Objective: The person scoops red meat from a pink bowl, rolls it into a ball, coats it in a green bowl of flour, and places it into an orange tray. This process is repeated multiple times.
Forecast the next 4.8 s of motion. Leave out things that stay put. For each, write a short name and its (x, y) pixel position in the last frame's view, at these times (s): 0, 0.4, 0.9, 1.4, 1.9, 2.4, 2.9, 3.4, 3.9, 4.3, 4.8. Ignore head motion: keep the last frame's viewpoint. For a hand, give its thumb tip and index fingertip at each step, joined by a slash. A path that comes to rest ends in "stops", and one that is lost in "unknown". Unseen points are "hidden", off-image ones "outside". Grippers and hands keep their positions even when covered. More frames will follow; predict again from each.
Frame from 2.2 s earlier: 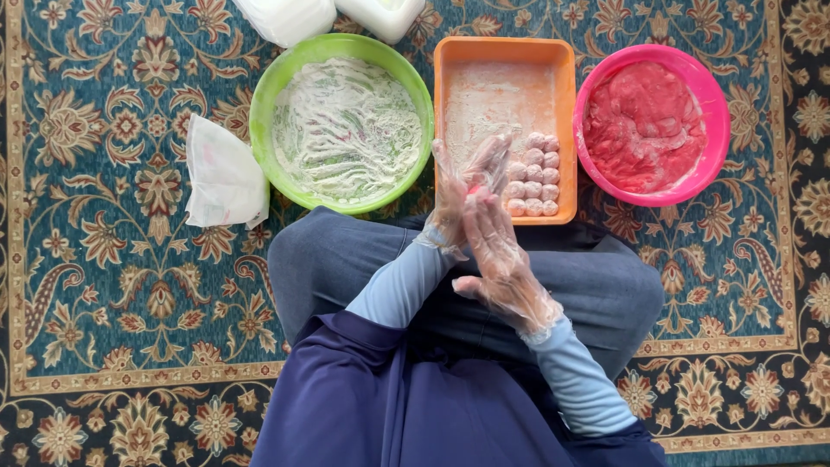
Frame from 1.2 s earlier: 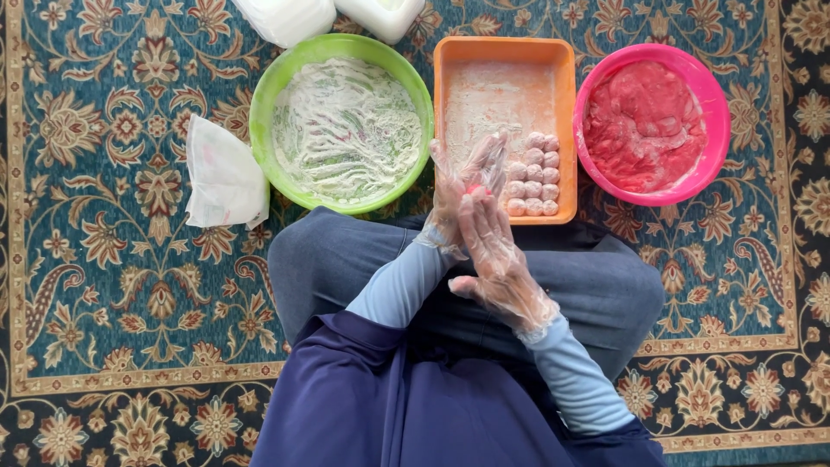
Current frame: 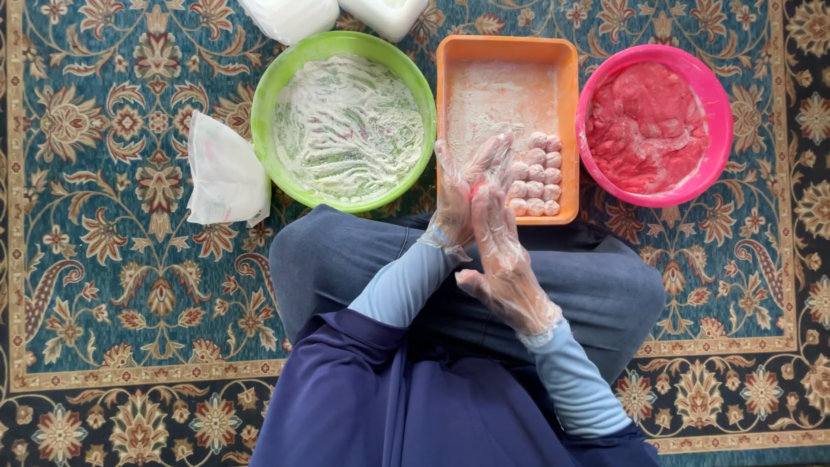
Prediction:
red meat ball: (479, 189) (482, 196) (480, 169) (488, 186) (486, 181) (484, 175) (483, 177) (492, 177) (480, 191) (487, 166) (482, 193)
left hand: (432, 148)/(498, 137) (425, 148)/(500, 135) (430, 144)/(507, 127) (421, 141)/(495, 125) (432, 160)/(498, 142) (426, 143)/(500, 128) (451, 159)/(501, 131) (428, 148)/(499, 130) (467, 155)/(500, 130) (437, 146)/(503, 124) (425, 144)/(493, 132)
right hand: (458, 280)/(479, 200) (502, 292)/(507, 200) (463, 229)/(483, 147) (468, 268)/(495, 194) (446, 268)/(456, 185) (474, 241)/(495, 163) (453, 270)/(458, 189) (471, 227)/(503, 167) (447, 289)/(459, 211) (464, 208)/(492, 137) (457, 288)/(478, 212)

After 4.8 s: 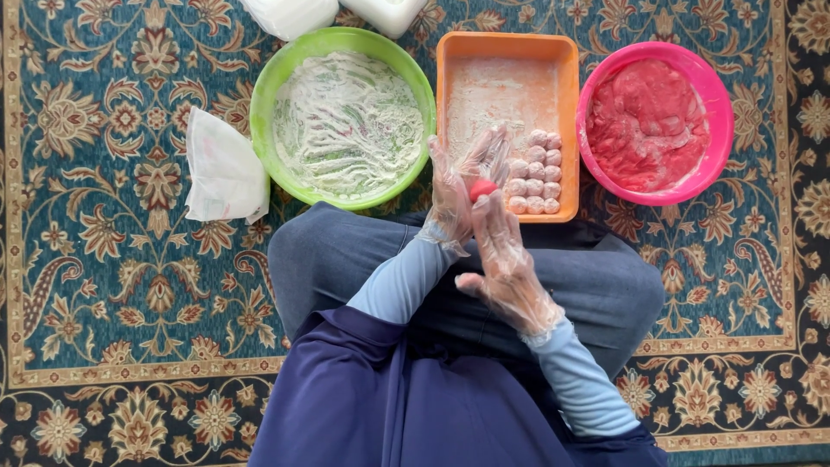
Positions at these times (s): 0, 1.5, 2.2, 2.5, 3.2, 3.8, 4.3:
red meat ball: (481, 191) (480, 195) (486, 172) (488, 185) (483, 169) (479, 194) (480, 190)
left hand: (425, 141)/(492, 130) (428, 144)/(506, 128) (445, 144)/(514, 131) (430, 140)/(495, 127) (431, 142)/(495, 127) (423, 147)/(488, 130) (462, 165)/(496, 148)
right hand: (456, 286)/(477, 209) (526, 307)/(504, 214) (469, 217)/(494, 140) (470, 243)/(496, 176) (478, 219)/(485, 138) (473, 282)/(483, 201) (468, 230)/(464, 196)

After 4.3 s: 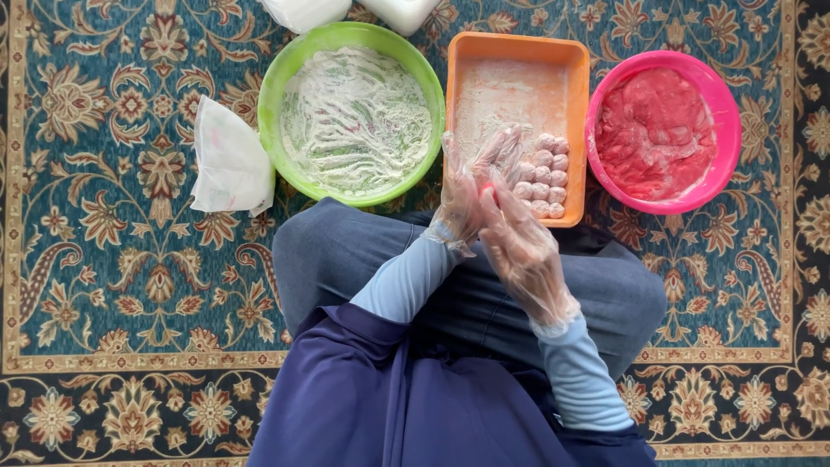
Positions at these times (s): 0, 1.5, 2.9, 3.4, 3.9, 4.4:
red meat ball: (486, 189) (401, 159) (406, 144) (406, 144) (401, 129) (399, 138)
left hand: (468, 165)/(503, 149) (292, 81)/(320, 66) (380, 147)/(377, 147) (403, 156)/(393, 159) (403, 137)/(408, 134) (333, 120)/(328, 117)
right hand: (477, 229)/(476, 194) (405, 163)/(401, 166) (457, 114)/(452, 109) (495, 132)/(492, 126) (485, 134)/(481, 129) (474, 139)/(471, 134)

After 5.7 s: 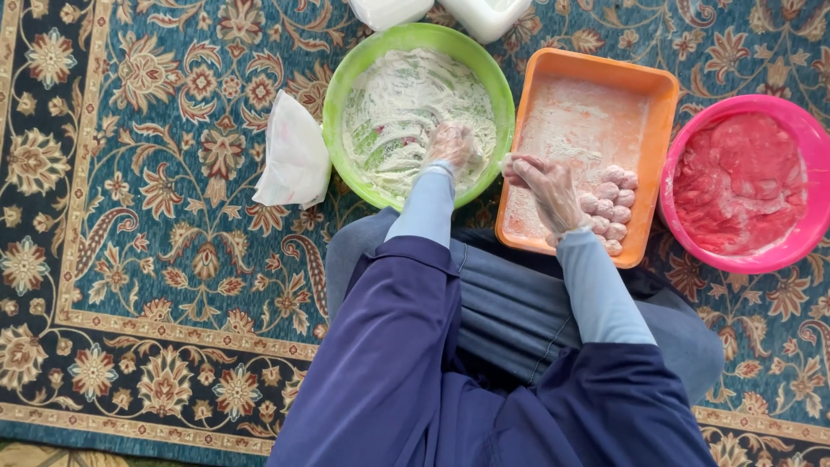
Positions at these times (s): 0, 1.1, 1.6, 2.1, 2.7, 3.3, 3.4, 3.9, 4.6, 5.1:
red meat ball: (472, 154) hidden (445, 148) (439, 157) (442, 155) (443, 154) (447, 153) (439, 158) stops
left hand: (469, 138)/(472, 140) (461, 115)/(468, 112) (440, 145)/(434, 156) (439, 137)/(440, 148) stops
right hand: (514, 163)/(511, 157) (480, 160)/(474, 160) (463, 150)/(470, 149) (459, 165)/(462, 158) (461, 156)/(454, 147) (461, 161)/(461, 153) (468, 149)/(469, 146) (454, 163)/(457, 160) (463, 154)/(468, 149) (453, 161)/(453, 154)

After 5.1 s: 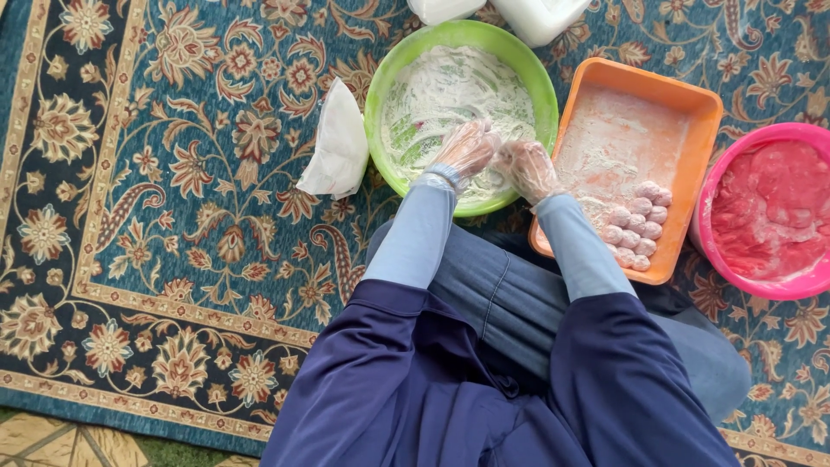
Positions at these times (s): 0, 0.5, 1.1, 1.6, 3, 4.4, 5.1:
red meat ball: (502, 156) (501, 154) (502, 151) (572, 129) (702, 192) (650, 204) (643, 204)
left hand: (490, 136)/(489, 142) (489, 138)/(488, 142) (487, 143)/(490, 147) (509, 142)/(498, 146) (622, 153)/(617, 149) (601, 182)/(600, 176) (598, 185)/(598, 176)
right hand: (497, 162)/(498, 155) (502, 159)/(501, 156) (505, 156)/(506, 157) (567, 146)/(568, 132) (703, 191)/(704, 178) (657, 207)/(658, 208) (659, 198)/(655, 195)

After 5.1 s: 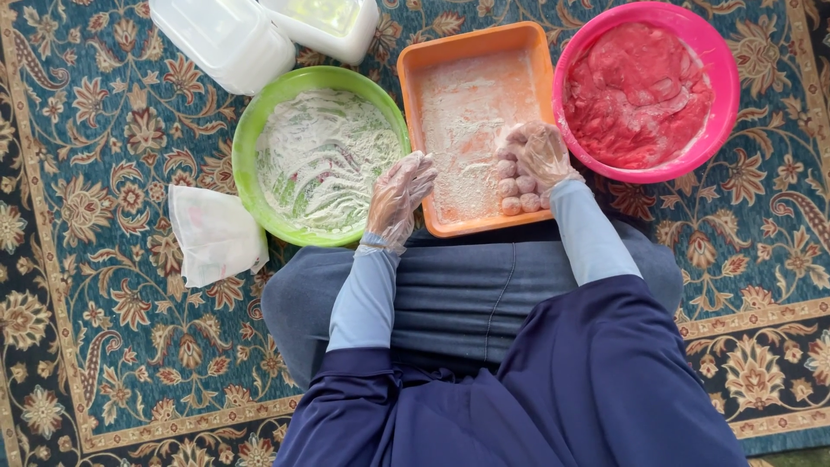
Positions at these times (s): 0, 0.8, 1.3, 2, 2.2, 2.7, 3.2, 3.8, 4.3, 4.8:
left hand: (416, 165)/(423, 155) (416, 161)/(422, 154) (420, 168)/(423, 161) (422, 173)/(423, 168) (424, 173)/(424, 168) (420, 172)/(423, 168) (418, 169)/(422, 166) (500, 166)/(493, 161) (508, 198)/(500, 176) (470, 188)/(477, 175)
right hand: (515, 139)/(511, 138) (536, 124)/(537, 114) (647, 134)/(652, 144) (636, 132)/(634, 136) (652, 142)/(644, 140) (617, 153)/(625, 138) (623, 146)/(632, 148) (625, 150)/(631, 143) (665, 142)/(655, 141) (661, 143)/(664, 133)

